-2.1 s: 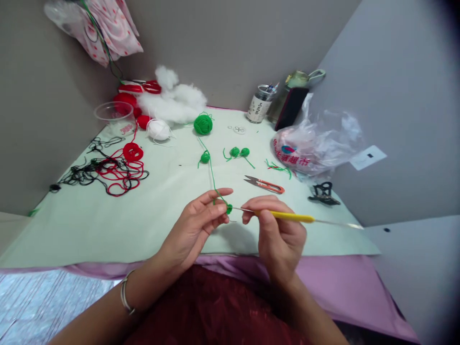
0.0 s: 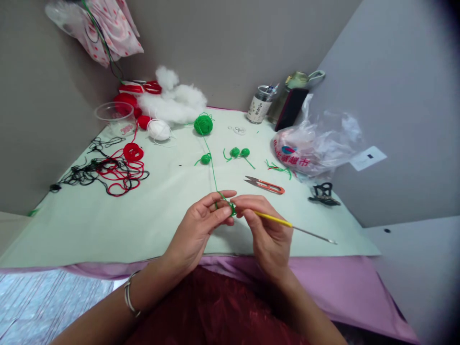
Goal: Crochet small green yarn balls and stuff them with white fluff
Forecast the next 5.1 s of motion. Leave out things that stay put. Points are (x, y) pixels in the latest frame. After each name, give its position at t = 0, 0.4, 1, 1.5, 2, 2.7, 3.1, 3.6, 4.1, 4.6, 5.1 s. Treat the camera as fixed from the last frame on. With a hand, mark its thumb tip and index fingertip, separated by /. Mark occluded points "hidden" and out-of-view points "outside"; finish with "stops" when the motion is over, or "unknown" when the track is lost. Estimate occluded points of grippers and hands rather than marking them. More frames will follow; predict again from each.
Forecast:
yellow-handled crochet hook: (277, 220) (286, 220) (268, 236) (278, 215) (274, 239) (291, 211) (280, 206) (285, 224) (281, 231) (286, 214) (288, 217)
left hand: (235, 205)/(237, 193) (232, 207)/(234, 190) (237, 209)/(236, 192) (235, 208)/(237, 193) (233, 207)/(236, 195) (230, 201)/(231, 191) (236, 208)/(233, 191) (234, 208)/(230, 193) (235, 213)/(231, 195) stops
right hand: (246, 208)/(237, 206) (252, 213)/(239, 209) (237, 217)/(229, 209) (248, 206)/(239, 204) (244, 217)/(232, 210) (262, 204)/(250, 202) (259, 202)/(246, 201) (252, 215)/(240, 213) (246, 218)/(235, 216) (258, 209)/(245, 210) (257, 213)/(244, 216)

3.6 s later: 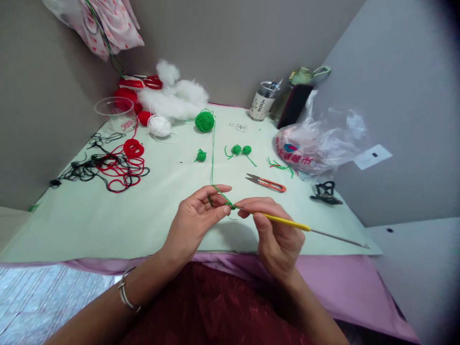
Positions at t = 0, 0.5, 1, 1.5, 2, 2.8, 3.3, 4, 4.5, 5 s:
yellow-handled crochet hook: (287, 222) (284, 229) (289, 212) (291, 215) (291, 217) (287, 217) (281, 211) (293, 218) (281, 214) (273, 212)
small green crochet piece in progress: (232, 206) (232, 208) (234, 210) (235, 212) (233, 211) (231, 216) (230, 211) (227, 207) (234, 212) (234, 212)
left hand: (236, 206)/(232, 190) (237, 211)/(233, 193) (237, 211)/(232, 193) (239, 213)/(231, 193) (235, 213)/(231, 193) (232, 219)/(235, 199) (235, 216)/(235, 199) (231, 203)/(233, 187) (237, 209)/(236, 193) (242, 217)/(240, 198)
right hand: (254, 213)/(242, 211) (248, 216)/(236, 214) (260, 207)/(247, 208) (259, 211)/(246, 213) (258, 212)/(245, 214) (252, 215)/(242, 220) (256, 207)/(243, 207) (262, 210)/(251, 208) (254, 209)/(243, 209) (248, 211)/(236, 211)

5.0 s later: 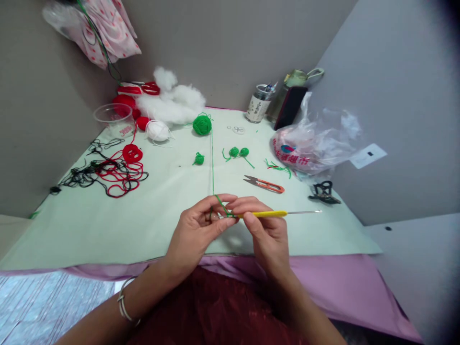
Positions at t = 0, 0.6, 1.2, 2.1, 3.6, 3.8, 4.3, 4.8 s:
yellow-handled crochet hook: (269, 214) (269, 213) (273, 216) (277, 210) (287, 214) (287, 217) (278, 218) (270, 211)
small green crochet piece in progress: (231, 215) (234, 218) (234, 218) (231, 214) (226, 209) (225, 209) (221, 212) (224, 217)
left hand: (239, 219)/(237, 201) (241, 221)/(232, 189) (242, 218)/(230, 187) (239, 214)/(235, 195) (233, 209)/(224, 183) (232, 207)/(223, 181) (224, 212)/(217, 174) (231, 217)/(214, 173)
right hand: (244, 213)/(233, 214) (242, 213)/(233, 214) (245, 212)/(236, 210) (253, 207)/(242, 207) (259, 207)/(247, 208) (255, 209)/(241, 210) (247, 211)/(232, 215) (247, 210)/(237, 213)

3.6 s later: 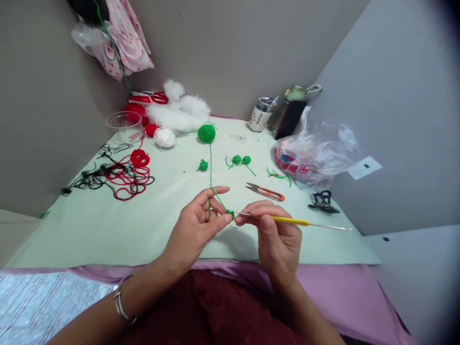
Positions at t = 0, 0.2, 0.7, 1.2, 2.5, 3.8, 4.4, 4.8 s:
yellow-handled crochet hook: (289, 220) (288, 224) (280, 224) (273, 217) (251, 254) (281, 219) (279, 216) (279, 221)
left hand: (238, 215)/(229, 190) (237, 212)/(228, 188) (229, 217)/(223, 181) (236, 222)/(220, 180) (239, 221)/(221, 185) (235, 209)/(228, 187) (239, 217)/(237, 198) (240, 216)/(234, 194)
right hand: (263, 213)/(251, 214) (259, 215)/(246, 216) (251, 217)/(238, 220) (251, 216)/(242, 219) (233, 227)/(224, 215) (254, 214)/(244, 213) (253, 211)/(245, 210) (252, 214)/(243, 214)

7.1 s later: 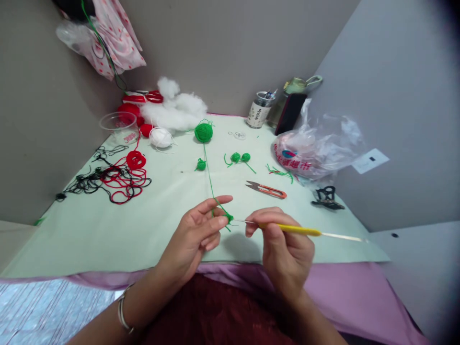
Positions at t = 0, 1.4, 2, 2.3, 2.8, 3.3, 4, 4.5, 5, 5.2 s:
yellow-handled crochet hook: (298, 230) (285, 215) (292, 258) (298, 253) (268, 285) (289, 235) (286, 230) (283, 211) (284, 225) (285, 217)
small green crochet piece in progress: (229, 218) (234, 221) (231, 220) (231, 220) (233, 222) (236, 223) (234, 220) (231, 224) (236, 223) (237, 223)
left hand: (234, 217)/(233, 200) (239, 221)/(233, 197) (232, 219)/(230, 201) (233, 218)/(227, 196) (239, 227)/(228, 197) (243, 224)/(239, 201) (240, 221)/(238, 205) (235, 220)/(240, 204) (240, 224)/(235, 200) (240, 224)/(236, 202)
right hand: (264, 222)/(252, 221) (268, 212)/(256, 216) (251, 240)/(238, 234) (258, 238)/(243, 233) (242, 242)/(230, 233) (256, 223)/(242, 223) (253, 221)/(243, 219) (269, 209)/(256, 215) (252, 219)/(244, 218) (259, 215)/(251, 215)

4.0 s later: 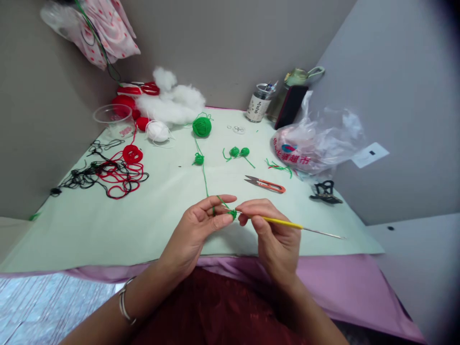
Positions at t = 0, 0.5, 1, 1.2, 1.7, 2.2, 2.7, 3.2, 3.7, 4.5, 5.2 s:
yellow-handled crochet hook: (284, 222) (282, 204) (283, 217) (283, 210) (292, 240) (287, 217) (297, 223) (281, 221) (293, 220) (287, 230) (281, 224)
right hand: (251, 214)/(241, 212) (267, 203)/(255, 208) (250, 213)/(243, 212) (257, 208)/(250, 208) (252, 227)/(241, 224) (257, 211)/(246, 212) (260, 214)/(250, 213) (248, 214)/(241, 213) (263, 216)/(249, 214) (248, 217)/(237, 214) (245, 217)/(238, 214)

